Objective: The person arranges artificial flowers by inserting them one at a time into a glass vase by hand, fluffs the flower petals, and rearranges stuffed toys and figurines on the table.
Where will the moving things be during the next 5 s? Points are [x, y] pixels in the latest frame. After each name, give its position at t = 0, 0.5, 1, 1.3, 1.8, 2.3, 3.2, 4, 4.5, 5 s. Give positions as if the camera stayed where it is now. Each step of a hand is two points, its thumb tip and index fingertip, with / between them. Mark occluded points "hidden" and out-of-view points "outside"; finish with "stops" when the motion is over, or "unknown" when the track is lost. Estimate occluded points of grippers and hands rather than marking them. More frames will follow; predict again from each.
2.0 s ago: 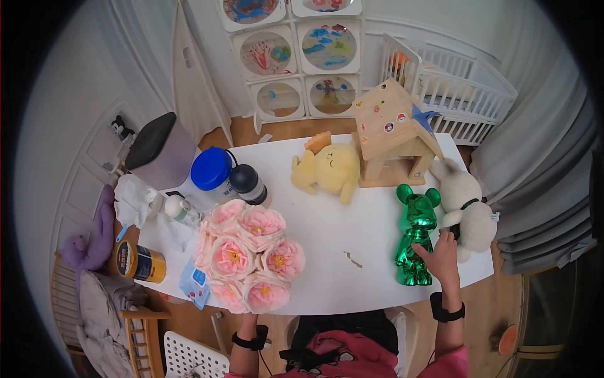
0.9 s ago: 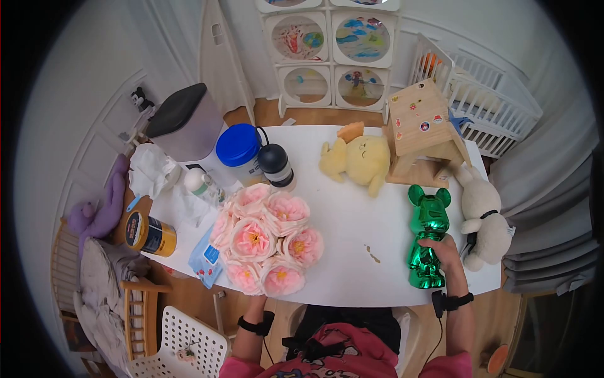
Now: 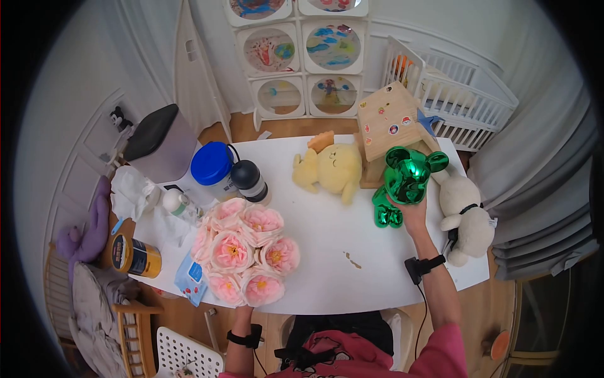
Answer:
white plush rabbit: [464, 212] [464, 212] [464, 212] [467, 216] [494, 208] [454, 203] [449, 193] stops
yellow plush dog: [331, 167] [331, 167] [331, 167] [331, 167] [331, 167] [331, 167] [331, 167] [331, 166] [332, 166] [337, 207]
right hand: [388, 199]/[408, 177] [387, 203]/[401, 183] [465, 222]/[489, 204] [461, 231]/[479, 215] [493, 224]/[497, 215] [454, 214]/[455, 197] [455, 210]/[455, 189] [477, 249]/[485, 236] [439, 262]/[443, 251] [366, 260]/[377, 236]

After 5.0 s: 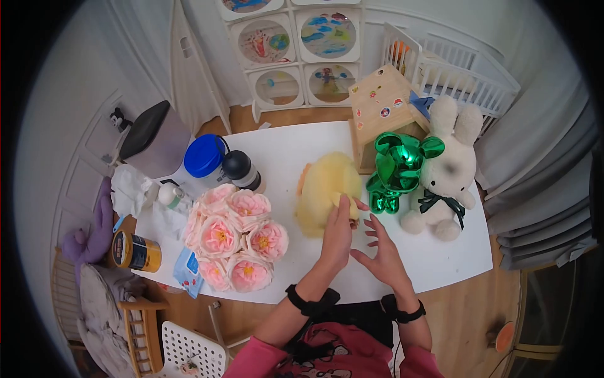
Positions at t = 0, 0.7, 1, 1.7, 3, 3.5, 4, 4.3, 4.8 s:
yellow plush dog: [327, 194] [375, 218] [376, 222] [387, 227] stops
vase of pink flowers: [234, 237] [234, 237] [234, 237] [234, 237] [234, 237] [234, 237] [238, 234] [278, 213] [320, 169]
left hand: [343, 196]/[362, 204] [400, 229]/[415, 221] [417, 240]/[424, 235] [393, 249]/[376, 209] [381, 251]/[373, 212] [278, 294]/[275, 278] [262, 278]/[252, 260] [290, 251]/[280, 233] [325, 200]/[317, 182]
right hand: [359, 249]/[370, 222] [381, 253]/[391, 234] [393, 248]/[405, 234] [381, 258]/[399, 230] [383, 261]/[424, 235] [394, 255]/[433, 227] stops

